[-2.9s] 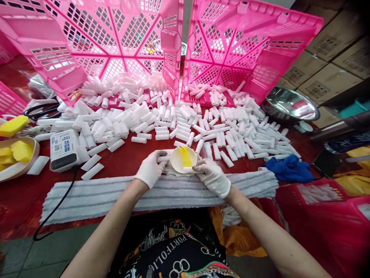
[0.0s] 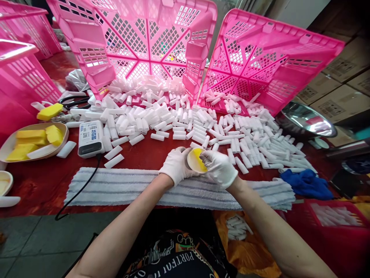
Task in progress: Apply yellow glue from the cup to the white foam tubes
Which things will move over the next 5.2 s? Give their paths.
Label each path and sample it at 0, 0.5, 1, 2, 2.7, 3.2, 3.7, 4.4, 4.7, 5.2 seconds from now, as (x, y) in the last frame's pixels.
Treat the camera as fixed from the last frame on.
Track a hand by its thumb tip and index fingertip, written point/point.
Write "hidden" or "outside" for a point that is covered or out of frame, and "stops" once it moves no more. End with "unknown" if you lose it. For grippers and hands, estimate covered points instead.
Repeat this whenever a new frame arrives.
thin applicator stick: hidden (212, 156) (213, 155) (216, 155) (217, 151) (211, 147) (207, 143) stops
white foam tube: (157, 137) (157, 137) (157, 137) (157, 137) (157, 137) (157, 137) (159, 137) (158, 147) (160, 148) (174, 156)
left hand: (200, 174)/(193, 148) (201, 174)/(193, 148) (201, 174)/(194, 149) (202, 173)/(194, 149) (201, 173)/(193, 148) (199, 172)/(193, 148) (164, 140)/(166, 132) (164, 145)/(161, 141) (169, 145)/(164, 143) (186, 153)/(175, 150)
right hand: (200, 155)/(200, 157) (215, 149)/(214, 153) (220, 148)/(218, 152) (228, 149)/(227, 153) (229, 140)/(224, 146) unknown

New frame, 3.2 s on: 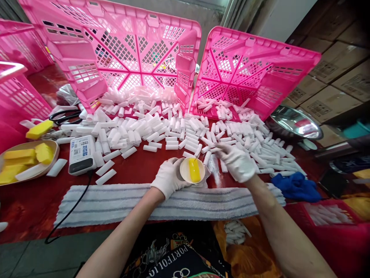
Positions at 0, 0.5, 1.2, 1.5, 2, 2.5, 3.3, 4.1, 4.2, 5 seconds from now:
white foam tube: (150, 148) (152, 149) (152, 158) (154, 160) (167, 168) (171, 170) (192, 181) (205, 189) (206, 188) hidden
white foam tube: hidden hidden (200, 167) (201, 170) (200, 173) (206, 183) (209, 176) (215, 189) (216, 189) hidden
left hand: (191, 183)/(185, 159) (156, 153)/(158, 145) (156, 158)/(154, 153) (160, 158)/(157, 155) (177, 166)/(167, 163) (182, 171)/(177, 165) (197, 180)/(196, 181) (206, 177)/(205, 189) (208, 180)/(208, 191) (163, 154)/(160, 152)

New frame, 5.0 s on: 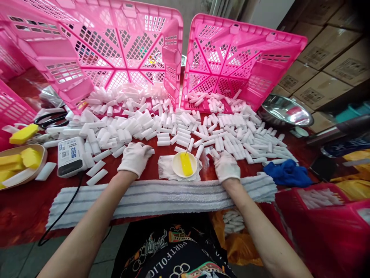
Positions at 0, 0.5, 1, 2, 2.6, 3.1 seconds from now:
white foam tube: (148, 148) (162, 162) (164, 164) (167, 168) (180, 177) (198, 188)
white foam tube: (216, 155) (191, 158) (191, 164) (197, 173) (194, 175) (207, 188)
left hand: (154, 151)/(151, 149) (168, 160)/(163, 156) (169, 165)/(168, 161) (174, 171)/(171, 163) (187, 177)/(185, 175) (197, 176)/(199, 190)
right hand: (214, 156)/(218, 156) (194, 159)/(195, 159) (194, 167)/(193, 161) (202, 172)/(202, 170) (198, 169)/(199, 171) (210, 178)/(209, 189)

